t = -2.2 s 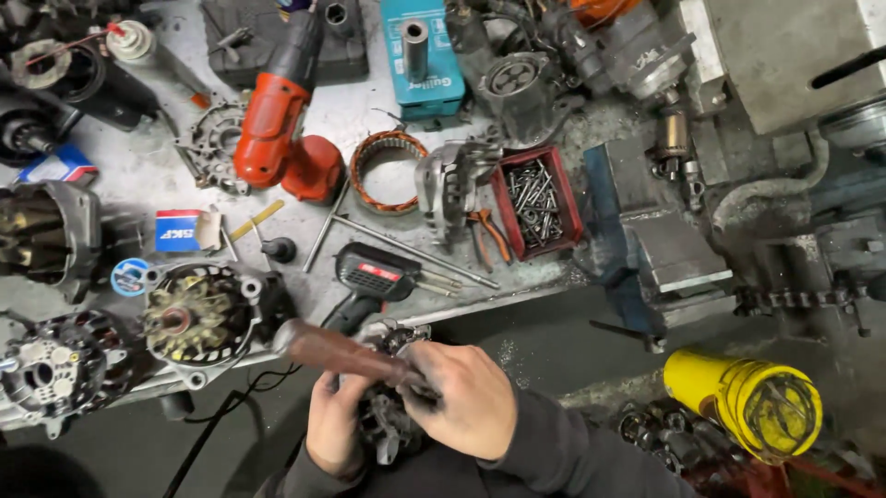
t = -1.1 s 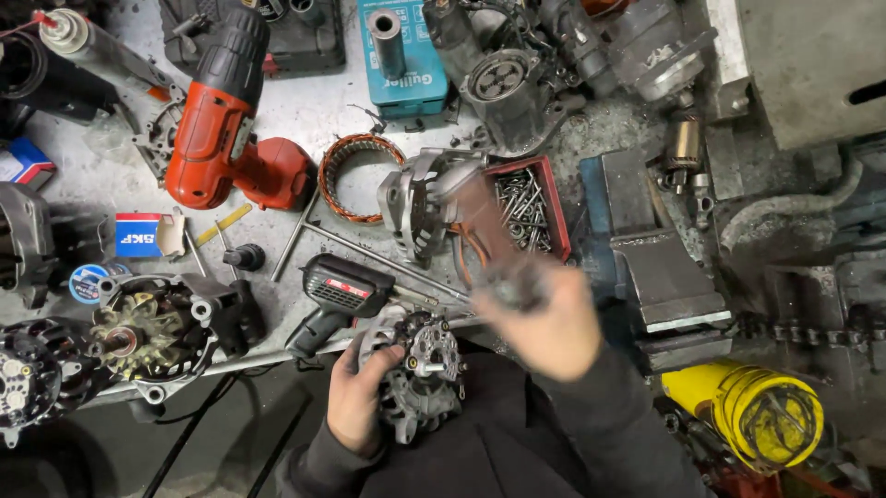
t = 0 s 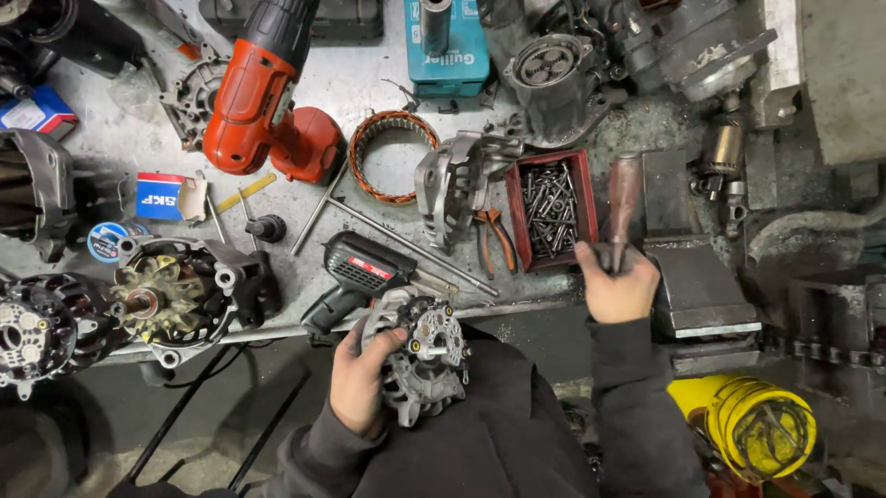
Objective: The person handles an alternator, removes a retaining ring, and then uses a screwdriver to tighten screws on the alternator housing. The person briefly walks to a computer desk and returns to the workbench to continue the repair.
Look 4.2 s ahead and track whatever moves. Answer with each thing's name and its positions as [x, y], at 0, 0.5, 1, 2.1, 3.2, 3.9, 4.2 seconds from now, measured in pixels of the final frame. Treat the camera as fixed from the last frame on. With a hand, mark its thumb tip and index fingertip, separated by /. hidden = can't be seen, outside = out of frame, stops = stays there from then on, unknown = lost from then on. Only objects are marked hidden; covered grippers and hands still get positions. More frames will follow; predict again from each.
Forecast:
silver alternator housing with rectifier: [418, 356] [414, 361] [412, 365] [395, 402] outside outside outside
long screwdriver with translucent red handle: [622, 221] [534, 184] [664, 208] [429, 309] [226, 485] outside outside
left hand: [398, 332]/[402, 309] [395, 341]/[398, 315] [395, 345]/[399, 319] [387, 387]/[391, 357] [165, 479]/[200, 446] [153, 489]/[185, 460] [161, 480]/[192, 451]
right hand: [581, 243]/[592, 251] [544, 211]/[557, 212] [573, 249]/[620, 266] [421, 403]/[427, 382] outside/[192, 486] outside outside

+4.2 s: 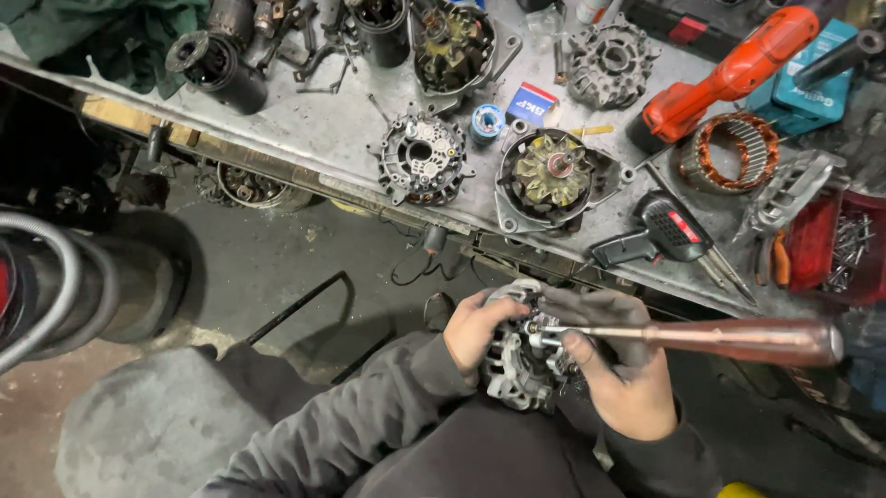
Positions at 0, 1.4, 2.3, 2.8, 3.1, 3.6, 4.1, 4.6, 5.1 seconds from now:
silver alternator housing with rectifier: [527, 346] [520, 346] [517, 343] [516, 343] [514, 343] [505, 343] [507, 344] stops
long screwdriver with translucent red handle: [692, 336] [676, 340] [672, 320] [664, 310] [686, 340] [681, 332] [671, 329] [682, 335] [687, 371]
left hand: [517, 306]/[529, 299] [510, 307]/[522, 299] [507, 305]/[517, 298] [506, 304]/[515, 297] [501, 301]/[515, 295] [489, 295]/[512, 300] [489, 295]/[506, 299] [492, 299]/[509, 299] [500, 305]/[512, 298]
right hand: [565, 337]/[583, 314] [556, 338]/[568, 321] [544, 330]/[559, 306] [541, 330]/[563, 310] [562, 331]/[590, 315] [586, 349]/[601, 343] [575, 352]/[596, 333] [580, 360]/[594, 330] [593, 370]/[603, 354]

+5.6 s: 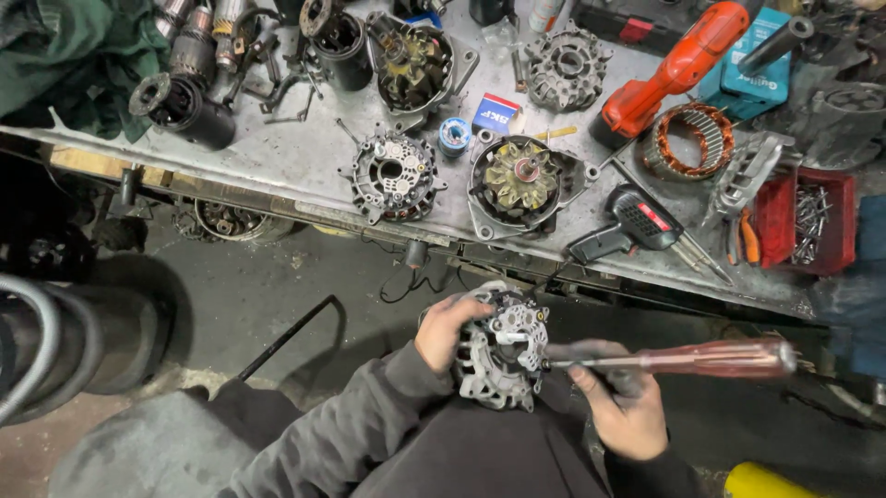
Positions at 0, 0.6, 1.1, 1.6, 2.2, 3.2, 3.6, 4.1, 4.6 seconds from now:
silver alternator housing with rectifier: [500, 346] [529, 276] [538, 273] [520, 283] [486, 282] [476, 304] [468, 314] [465, 325] [469, 353]
long screwdriver with translucent red handle: [671, 360] [732, 239] [744, 210] [728, 305] [649, 354] [641, 358] [632, 342] [625, 361] [623, 397]
left hand: [478, 309]/[493, 306] [486, 239]/[501, 230] [499, 230]/[514, 219] [488, 248]/[503, 232] [478, 263]/[477, 244] [466, 294]/[468, 268] [450, 299]/[461, 273] [445, 302]/[465, 282] [457, 307]/[481, 312]
right hand: [572, 372]/[581, 354] [602, 280]/[619, 257] [612, 271]/[677, 217] [688, 306]/[760, 278] [679, 374]/[706, 359] [671, 394]/[687, 351] [680, 376]/[695, 334] [672, 396]/[688, 350] [669, 437]/[678, 375]

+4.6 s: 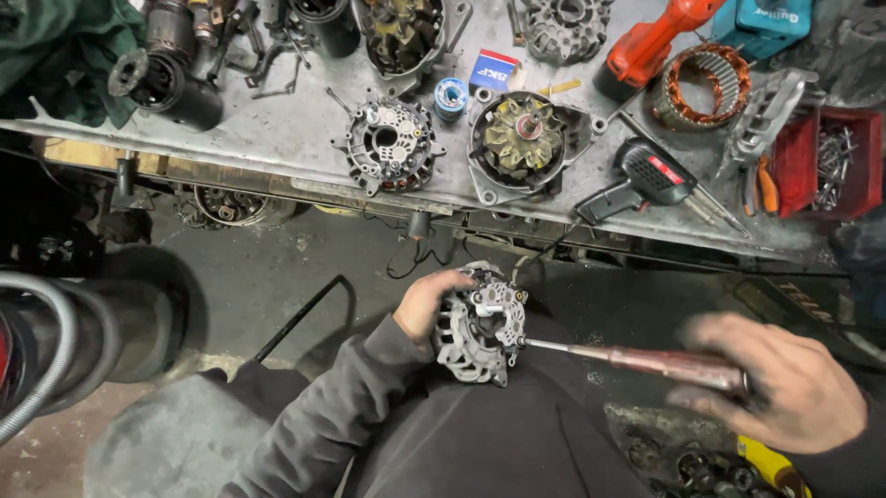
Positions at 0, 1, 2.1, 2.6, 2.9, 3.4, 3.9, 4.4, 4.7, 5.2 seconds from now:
silver alternator housing with rectifier: [480, 324] [480, 325] [485, 323] [486, 327] [485, 324] [491, 330] [489, 328] [495, 333] stops
long screwdriver with translucent red handle: [640, 360] [640, 368] [640, 362] [635, 367] [635, 370] [635, 379] [639, 352] [637, 382] [636, 368] [628, 396]
left hand: [466, 278]/[491, 282] [467, 282]/[484, 283] [472, 276]/[492, 283] [479, 282]/[496, 286] [469, 278]/[487, 286] [475, 286]/[493, 292] [476, 281]/[495, 288] [482, 289]/[498, 295] [487, 286]/[500, 292] [499, 301]/[508, 303]
right hand: [688, 397]/[697, 336] [699, 407]/[714, 354] [688, 389]/[682, 349] [683, 391]/[665, 348] [711, 413]/[683, 373] [689, 414]/[671, 367] [695, 403]/[684, 354] [718, 422]/[684, 368] [669, 382]/[688, 367] [652, 396]/[666, 407]

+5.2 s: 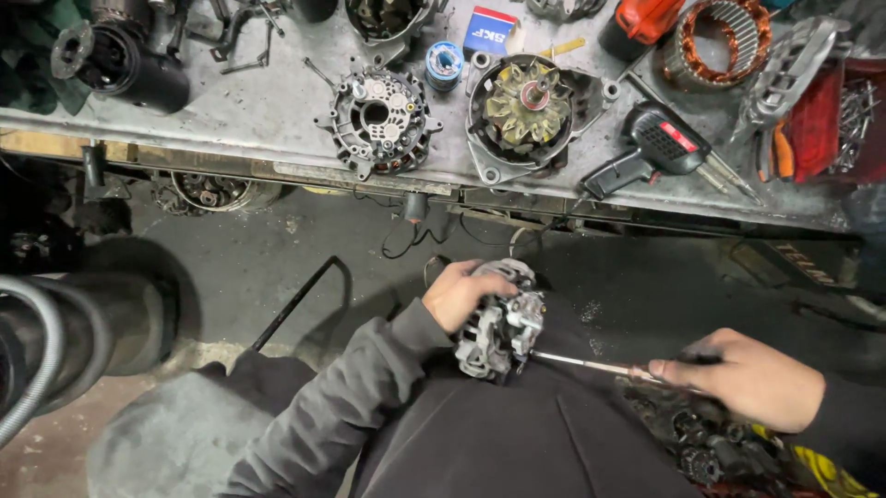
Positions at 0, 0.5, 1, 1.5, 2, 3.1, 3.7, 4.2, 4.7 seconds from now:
silver alternator housing with rectifier: [500, 321] [490, 317] [492, 314] [501, 307] [506, 312] [508, 313] [508, 314] [500, 315] [522, 332]
long screwdriver with translucent red handle: [637, 372] [625, 372] [653, 338] [651, 325] [645, 335] [658, 330] [651, 354] [640, 357] [684, 300]
left hand: [502, 283]/[511, 284] [483, 291]/[497, 282] [485, 278]/[499, 269] [507, 310]/[509, 259] [518, 324]/[513, 269] [522, 325]/[512, 277] [526, 338]/[511, 287] [523, 337]/[507, 289] [520, 330]/[535, 281]
right hand: [662, 372]/[676, 381] [637, 386]/[649, 396] [690, 362]/[682, 335] [694, 358]/[687, 309] [680, 363]/[676, 315] [731, 320]/[731, 297] [673, 362]/[670, 337] [652, 378]/[654, 345] outside/[790, 289]

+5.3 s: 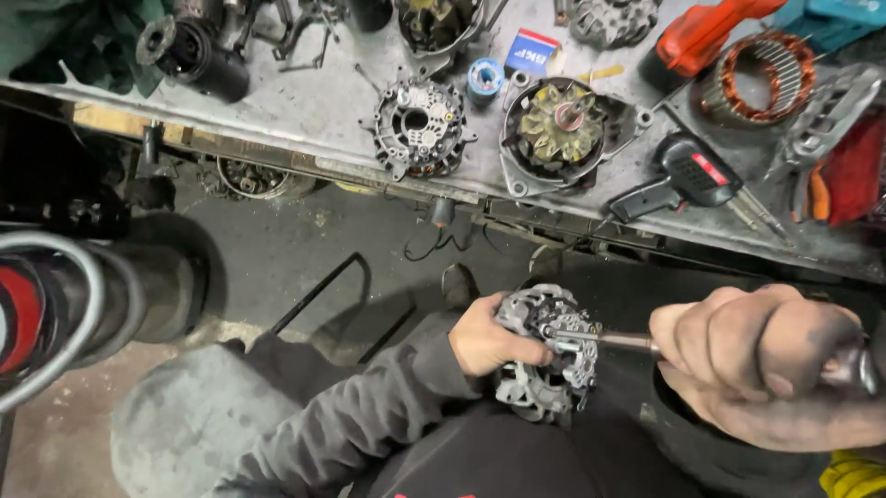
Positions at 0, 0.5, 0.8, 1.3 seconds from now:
silver alternator housing with rectifier: [545, 353] [548, 339] [562, 341] [557, 344]
long screwdriver with translucent red handle: [706, 353] [736, 347] [770, 390] [740, 372]
left hand: [544, 360]/[557, 318] [545, 349]/[559, 291] [557, 363]/[580, 306] [558, 353]/[567, 305]
right hand: outside/[777, 386] outside/[854, 400] outside outside/[821, 436]

